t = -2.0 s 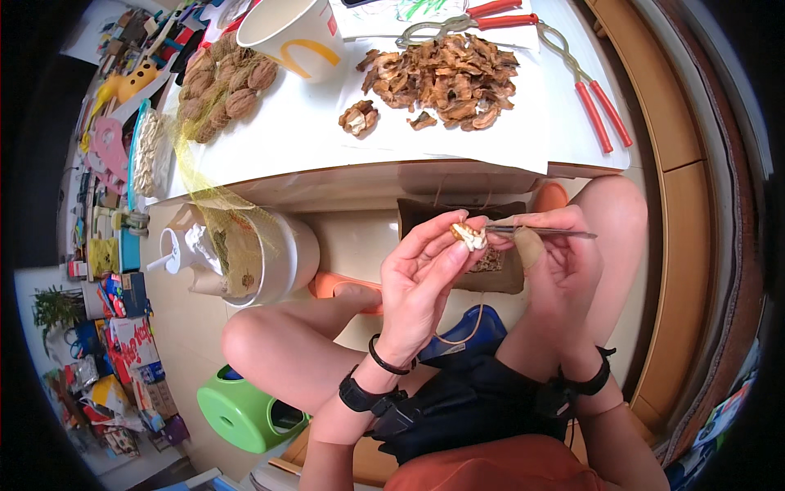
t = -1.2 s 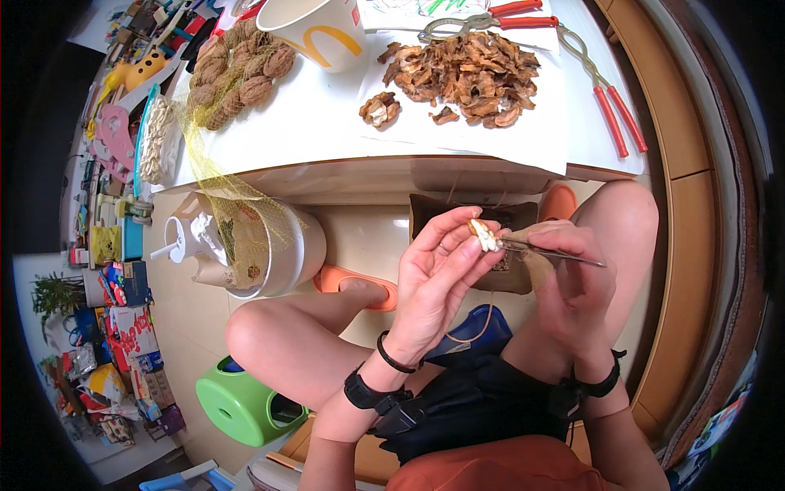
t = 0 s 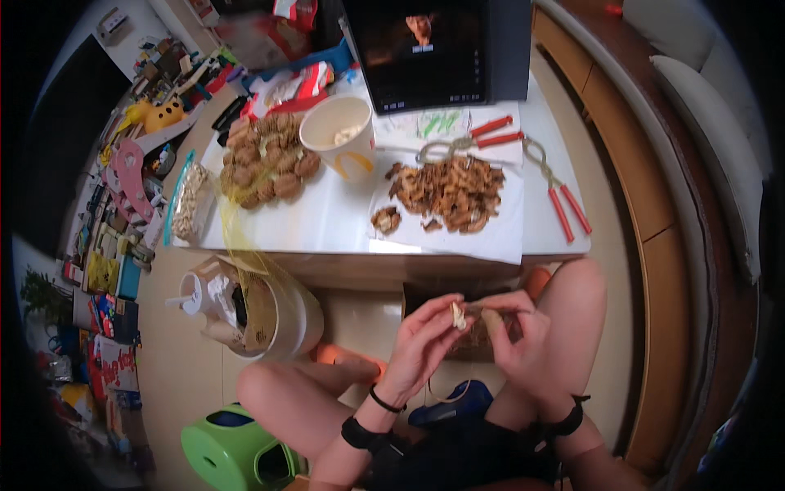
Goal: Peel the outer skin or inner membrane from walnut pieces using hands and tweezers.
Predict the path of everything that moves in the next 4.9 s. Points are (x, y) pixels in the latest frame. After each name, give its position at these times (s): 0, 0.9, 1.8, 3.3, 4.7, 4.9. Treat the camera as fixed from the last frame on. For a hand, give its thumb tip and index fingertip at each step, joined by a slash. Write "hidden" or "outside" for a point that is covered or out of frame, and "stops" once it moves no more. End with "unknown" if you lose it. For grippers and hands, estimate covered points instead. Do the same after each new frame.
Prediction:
metal tweezers: (500, 309) (494, 304) (572, 316) (468, 299) (488, 303) (492, 301)
left hand: (446, 315)/(458, 296) (468, 315)/(475, 318) (560, 316)/(553, 321) (455, 320)/(454, 324) (446, 317)/(454, 295) (445, 316)/(450, 291)
right hand: (494, 317)/(490, 306) (488, 322)/(480, 306) (274, 484)/outside (466, 317)/(454, 306) (481, 316)/(477, 301) (484, 312)/(480, 296)

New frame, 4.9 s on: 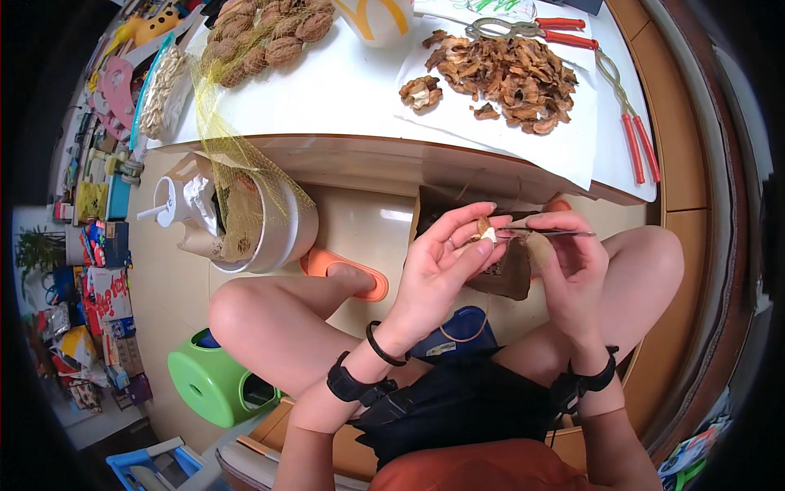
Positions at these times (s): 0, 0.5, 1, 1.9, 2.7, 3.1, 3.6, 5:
small pale walnut kernel piece: (486, 231) (499, 239) (501, 238) (496, 238) (484, 233) (484, 237) (490, 243) (491, 242)
metal tweezers: (546, 232) (554, 251) (557, 263) (555, 250) (529, 237) (532, 239) (554, 237) (556, 221)
left hand: (485, 241)/(493, 207) (492, 256)/(499, 209) (498, 265)/(501, 211) (502, 262)/(495, 216) (489, 252)/(485, 214) (488, 257)/(485, 216) (492, 264)/(494, 219) (478, 249)/(491, 214)
right hand: (533, 244)/(533, 222) (536, 254)/(539, 236) (546, 267)/(544, 246) (534, 259)/(539, 240) (522, 244)/(518, 234) (526, 245)/(521, 237) (542, 243)/(543, 231) (546, 225)/(545, 215)

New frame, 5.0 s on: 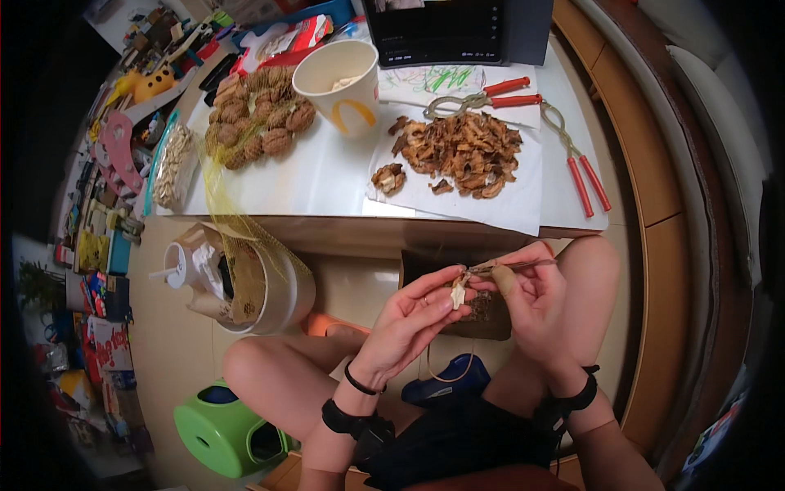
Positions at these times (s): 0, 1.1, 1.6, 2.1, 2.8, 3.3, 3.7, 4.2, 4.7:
small pale walnut kernel piece: (459, 292) (454, 291) (443, 277) (455, 283) (463, 290) (463, 292) (465, 295) (459, 294) (455, 292)
metal tweezers: (510, 266) (509, 262) (494, 281) (508, 276) (506, 278) (509, 279) (508, 277) (507, 284) (504, 288)
left hand: (447, 300)/(458, 269) (442, 298)/(456, 273) (434, 284)/(446, 261) (453, 294)/(451, 274) (459, 302)/(451, 283) (460, 304)/(455, 285) (460, 305)/(455, 288) (454, 301)/(459, 281) (458, 305)/(460, 276)
right hand: (501, 272)/(500, 263) (504, 266)/(505, 260) (492, 292)/(487, 277) (492, 285)/(495, 272) (487, 288)/(493, 274) (491, 289)/(496, 275) (491, 287)/(493, 275) (489, 289)/(492, 280) (487, 295)/(488, 283)

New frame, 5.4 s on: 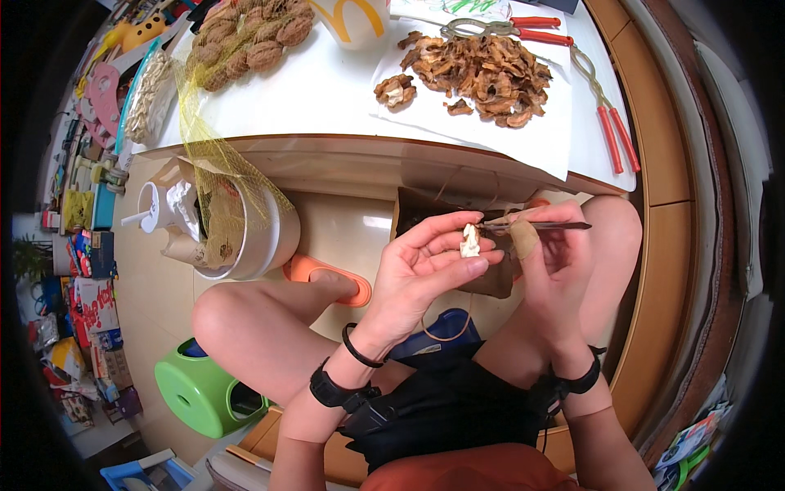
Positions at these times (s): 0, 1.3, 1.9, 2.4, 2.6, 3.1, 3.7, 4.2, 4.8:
small pale walnut kernel piece: (470, 241) (476, 253) (476, 251) (458, 233) (452, 231) (462, 231) (460, 234) (465, 238) (467, 234)
metal tweezers: (536, 226) (533, 258) (545, 243) (533, 231) (539, 226) (532, 224) (542, 229) (527, 249) (532, 241)
left hand: (475, 265)/(475, 216) (484, 279)/(481, 227) (489, 276)/(480, 227) (464, 246)/(464, 210) (460, 242)/(462, 213) (459, 243)/(462, 200) (461, 248)/(458, 208) (467, 258)/(447, 195) (467, 253)/(458, 202)
right hand: (517, 235)/(522, 219) (508, 262)/(517, 249) (525, 255)/(533, 238) (523, 242)/(522, 226) (527, 240)/(529, 221) (517, 234)/(519, 215) (523, 243)/(528, 220) (514, 255)/(517, 235) (514, 248)/(515, 232)

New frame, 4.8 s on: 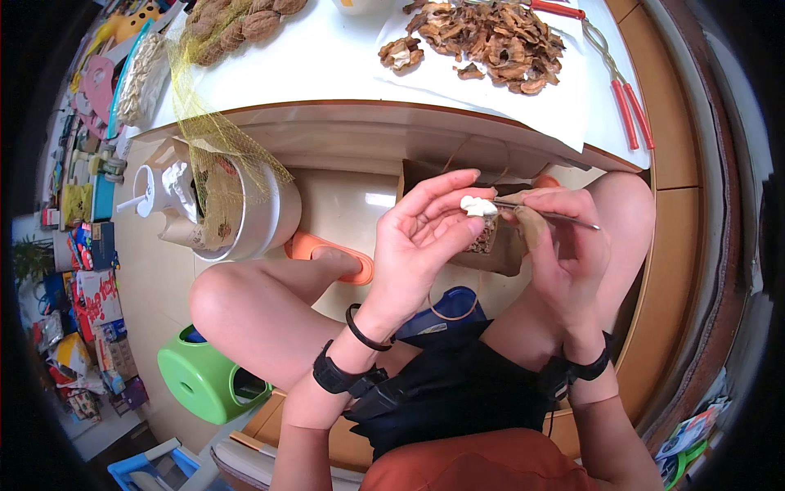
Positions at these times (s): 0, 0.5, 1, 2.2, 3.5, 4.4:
small pale walnut kernel piece: (478, 206) (474, 206) (476, 209) (477, 210) (478, 223) (483, 223)
metal tweezers: (547, 215) (543, 205) (543, 222) (553, 226) (552, 223) (544, 235)
left hand: (478, 225)/(469, 172) (470, 219)/(469, 189) (470, 226)/(465, 184) (471, 221)/(465, 212) (479, 232)/(476, 213) (482, 234)/(474, 225)
right hand: (528, 222)/(530, 204) (524, 207)/(526, 195) (532, 232)/(530, 210) (537, 233)/(544, 214) (531, 228)/(534, 213) (523, 239)/(530, 223)

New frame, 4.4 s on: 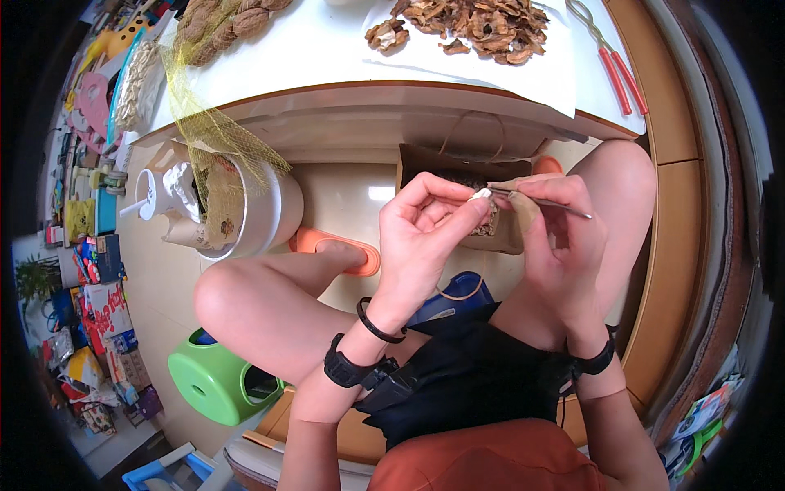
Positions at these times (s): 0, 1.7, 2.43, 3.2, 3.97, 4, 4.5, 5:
small pale walnut kernel piece: (480, 195) hidden (464, 184) hidden hidden hidden hidden hidden
metal tweezers: (541, 203) (564, 216) (553, 184) (553, 177) (556, 169) (555, 169) (545, 176) (606, 172)
large brown walnut piece: (386, 36) (386, 36) (386, 36) (386, 36) (386, 36) (386, 36) (380, 22) (512, 125)
right hand: (521, 209)/(525, 191) (538, 229)/(544, 206) (539, 194)/(540, 185) (547, 184)/(545, 168) (547, 172)/(544, 158) (548, 173)/(544, 158) (539, 192)/(537, 170) (593, 183)/(596, 159)

